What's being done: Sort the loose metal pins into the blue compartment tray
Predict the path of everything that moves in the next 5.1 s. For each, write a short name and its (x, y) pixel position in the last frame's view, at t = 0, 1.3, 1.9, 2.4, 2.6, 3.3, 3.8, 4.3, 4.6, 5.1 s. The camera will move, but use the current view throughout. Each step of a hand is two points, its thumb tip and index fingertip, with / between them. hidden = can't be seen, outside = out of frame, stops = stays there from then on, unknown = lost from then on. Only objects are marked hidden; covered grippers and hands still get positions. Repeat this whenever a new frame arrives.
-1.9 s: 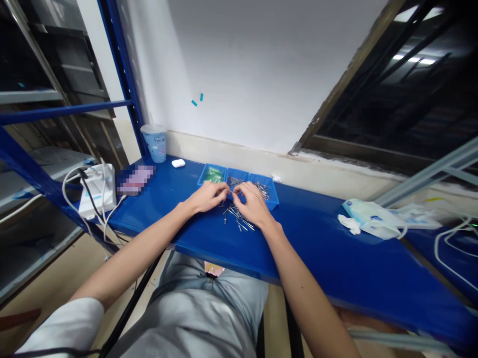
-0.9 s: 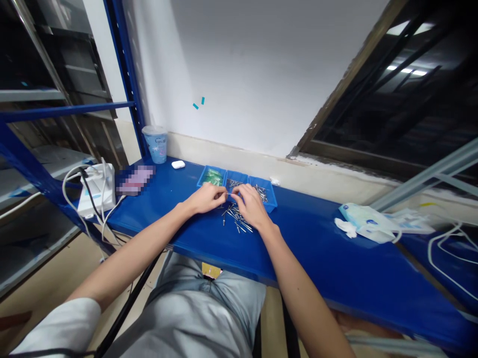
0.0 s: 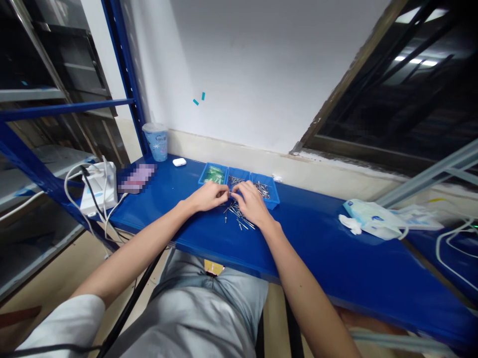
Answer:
metal pin: (231, 193) (256, 181) hidden hidden hidden hidden hidden hidden hidden hidden
left hand: (228, 195)/(224, 202) (231, 191)/(229, 196) (224, 206)/(222, 207) (215, 198)/(215, 200) (212, 204)/(214, 197) (218, 207)/(223, 202) (230, 218)/(237, 205) (224, 191)/(232, 190) (224, 188)/(232, 191) (229, 189)/(232, 191)
right hand: (233, 193)/(231, 196) (258, 183)/(252, 182) (235, 193)/(232, 193) (236, 201)/(232, 206) (240, 203)/(236, 202) (242, 203)/(235, 202) (270, 231)/(269, 220) (252, 219)/(248, 212) (254, 219)/(248, 215) (255, 217)/(251, 217)

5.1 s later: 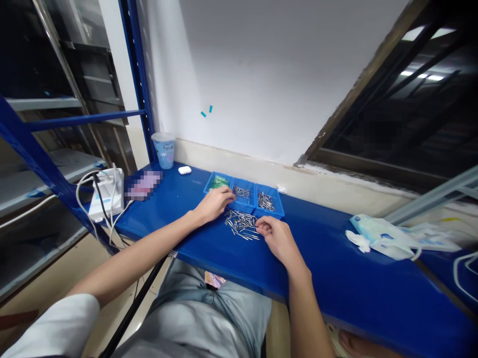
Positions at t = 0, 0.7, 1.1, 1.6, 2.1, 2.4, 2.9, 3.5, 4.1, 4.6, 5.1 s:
metal pin: hidden (247, 187) (238, 193) (241, 196) (242, 194) (280, 182) hidden hidden hidden hidden hidden
left hand: (233, 198)/(236, 201) (243, 192)/(244, 193) (238, 198)/(237, 202) (239, 200)/(240, 201) (238, 195)/(238, 197) (240, 209)/(242, 208) (240, 215)/(238, 215) (239, 201)/(238, 200) (240, 198)/(240, 202) (241, 196)/(241, 200) (239, 194)/(240, 196)
right hand: (258, 228)/(254, 228) (249, 186)/(243, 183) (241, 195)/(236, 194) (243, 195)/(242, 202) (245, 195)/(244, 202) (284, 187)/(277, 193) (272, 187)/(266, 193) (242, 197)/(240, 203) (243, 197)/(239, 198) (246, 191)/(246, 201) (247, 193)/(245, 197)

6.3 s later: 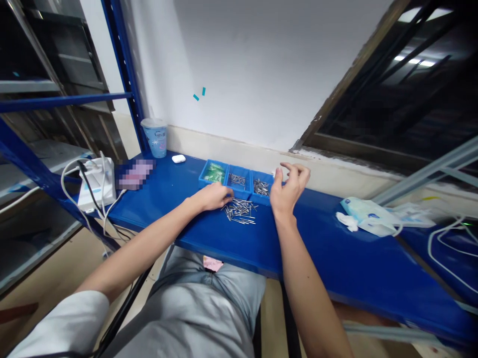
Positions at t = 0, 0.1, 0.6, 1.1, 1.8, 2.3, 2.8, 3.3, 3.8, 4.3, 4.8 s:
metal pin: hidden hidden hidden hidden (236, 186) (237, 185) (236, 184) (239, 182) (239, 180) (239, 182) (268, 168)
left hand: (231, 199)/(232, 199) (230, 200)/(231, 199) (235, 191)/(234, 191) (233, 203)/(231, 203) (233, 193)/(234, 192) (235, 191)/(236, 191) (234, 187)/(237, 187) (236, 182)/(235, 186) (234, 181)/(234, 185) (237, 184)/(236, 187) (233, 181)/(234, 184)
right hand: (280, 170)/(279, 166) (275, 170)/(274, 167) (241, 183)/(238, 187) (240, 186)/(237, 187) (239, 187)/(236, 189) (238, 186)/(239, 194) (238, 186)/(235, 187) (242, 182)/(239, 188) (246, 180)/(242, 183) (240, 181)/(242, 193) (276, 173)/(268, 177)

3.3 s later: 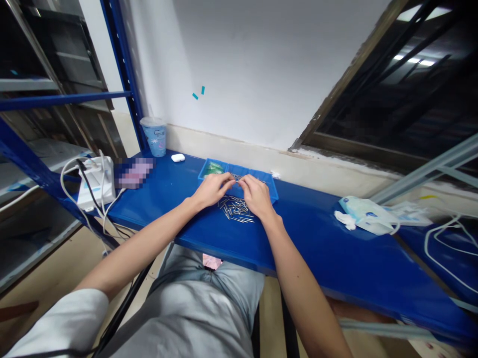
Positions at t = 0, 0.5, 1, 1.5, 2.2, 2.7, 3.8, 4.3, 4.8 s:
metal pin: (238, 181) (238, 179) (238, 181) (266, 167) hidden hidden hidden hidden hidden
left hand: (234, 181)/(234, 185) (232, 180)/(232, 184) (235, 183)/(234, 186) (232, 180)/(232, 183) (226, 200)/(227, 202) (226, 199)/(225, 201) (232, 187)/(232, 189) (228, 185)/(229, 189) (229, 185)/(230, 189)
right hand: (240, 181)/(237, 187) (244, 179)/(240, 182) (238, 180)/(240, 192) (273, 171)/(266, 176) (270, 171)/(268, 170) (235, 186)/(233, 188) (241, 181)/(238, 184) (238, 184)/(233, 184) (238, 183)/(235, 188)

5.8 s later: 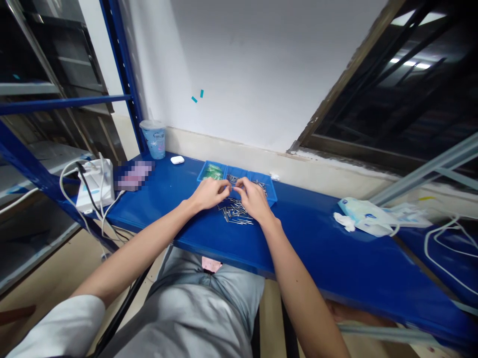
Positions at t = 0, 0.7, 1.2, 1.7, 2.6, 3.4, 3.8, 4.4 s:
metal pin: (232, 187) (233, 187) (256, 172) hidden hidden hidden hidden hidden
left hand: (228, 189)/(229, 193) (230, 188)/(232, 188) (224, 195)/(225, 197) (216, 199)/(219, 200) (219, 198)/(220, 200) (227, 186)/(227, 189) (233, 182)/(234, 184) (228, 188)/(227, 194)
right hand: (236, 187)/(234, 189) (236, 187)/(233, 188) (257, 175)/(251, 174) (246, 181)/(243, 173) (233, 186)/(230, 183) (237, 185)/(233, 185) (242, 182)/(237, 183) (237, 185)/(236, 192)

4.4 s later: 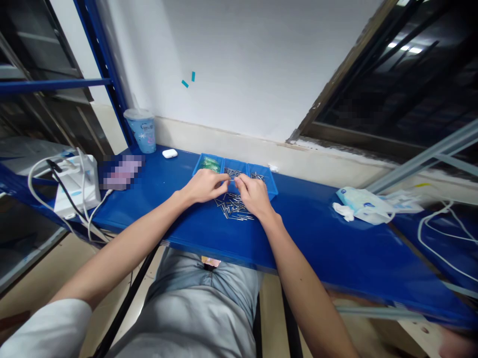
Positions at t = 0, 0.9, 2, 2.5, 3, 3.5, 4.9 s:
metal pin: (232, 179) (230, 179) (229, 180) (251, 170) hidden hidden hidden
left hand: (226, 183)/(225, 188) (224, 182)/(225, 189) (226, 183)/(226, 188) (220, 195)/(228, 195) (221, 196)/(223, 200) (220, 196)/(221, 199) (229, 191)/(230, 192)
right hand: (235, 179)/(234, 186) (233, 181)/(231, 182) (231, 183)/(229, 184) (249, 170)/(249, 170) (229, 183)/(230, 192) (228, 184)/(231, 194) (272, 181)/(267, 170)

